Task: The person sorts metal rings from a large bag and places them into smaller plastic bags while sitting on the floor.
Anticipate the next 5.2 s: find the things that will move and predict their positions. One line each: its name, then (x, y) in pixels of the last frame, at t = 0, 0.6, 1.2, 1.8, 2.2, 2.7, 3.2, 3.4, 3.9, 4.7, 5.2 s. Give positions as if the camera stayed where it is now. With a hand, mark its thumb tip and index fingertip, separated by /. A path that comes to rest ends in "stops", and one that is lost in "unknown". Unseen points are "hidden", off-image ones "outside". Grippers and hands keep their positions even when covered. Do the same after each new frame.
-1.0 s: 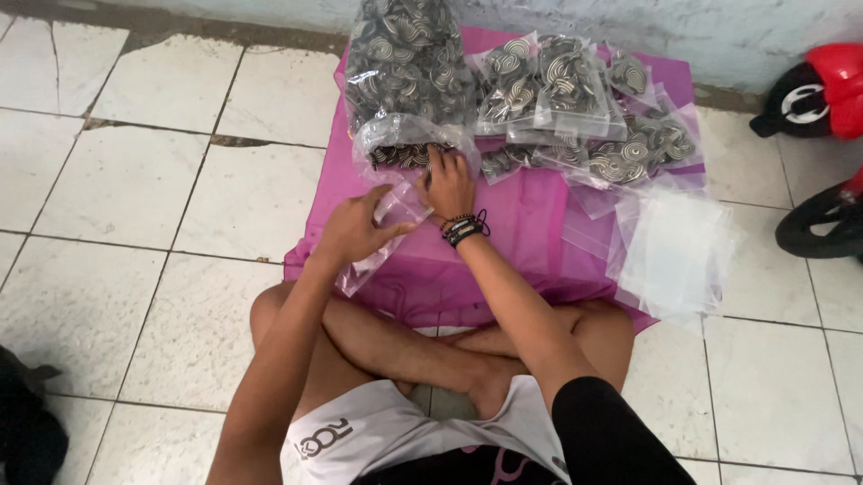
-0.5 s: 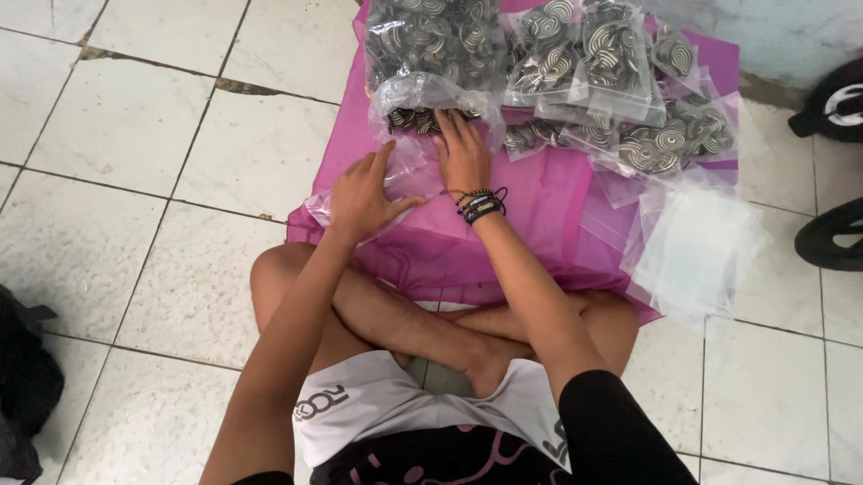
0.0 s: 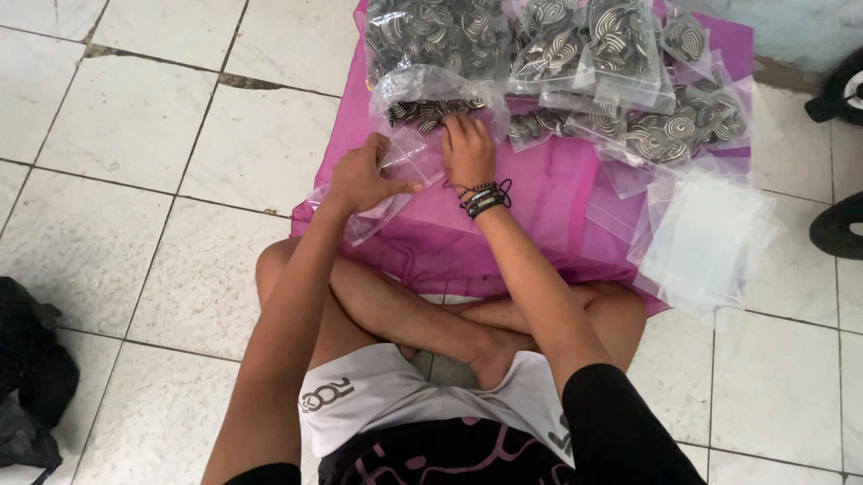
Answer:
bunch of spiral metal rings: hidden (463, 125) (405, 162) (398, 174) (399, 173) (398, 175) (397, 174) (397, 174) (398, 172) hidden hidden
bunch of spiral metal rings: hidden hidden (453, 109) hidden hidden hidden hidden hidden (441, 114) (416, 165) (409, 169)
left hand: (419, 191)/(388, 151) (422, 192)/(388, 142) (424, 197)/(393, 137) (426, 191)/(387, 133) (426, 191)/(387, 134) (424, 191)/(386, 134) (423, 191)/(386, 136) (422, 194)/(387, 138) (422, 193)/(388, 137) stops
right hand: (444, 127)/(443, 119) (457, 123)/(463, 99) (426, 143)/(416, 134) (431, 132)/(432, 104) (437, 118)/(432, 107) (430, 120)/(434, 110) (433, 113)/(436, 109) (433, 119)/(434, 114) (434, 123)/(433, 111) (428, 161)/(415, 142) (425, 153)/(416, 134)

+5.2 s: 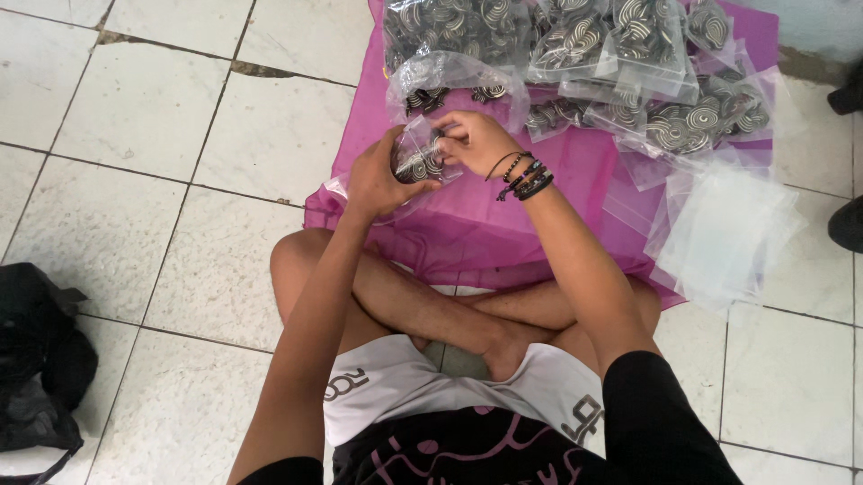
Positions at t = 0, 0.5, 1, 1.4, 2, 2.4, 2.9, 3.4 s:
single small metal ring: hidden hidden (457, 153) (457, 153) (457, 149) (460, 148) (434, 145) hidden
right hand: (441, 145)/(431, 126) (442, 131)/(433, 118) (450, 111)/(435, 129) (442, 121)/(435, 134) (452, 154)/(455, 142) (453, 154)/(460, 146) (440, 141)/(431, 135) (469, 101)/(469, 86)

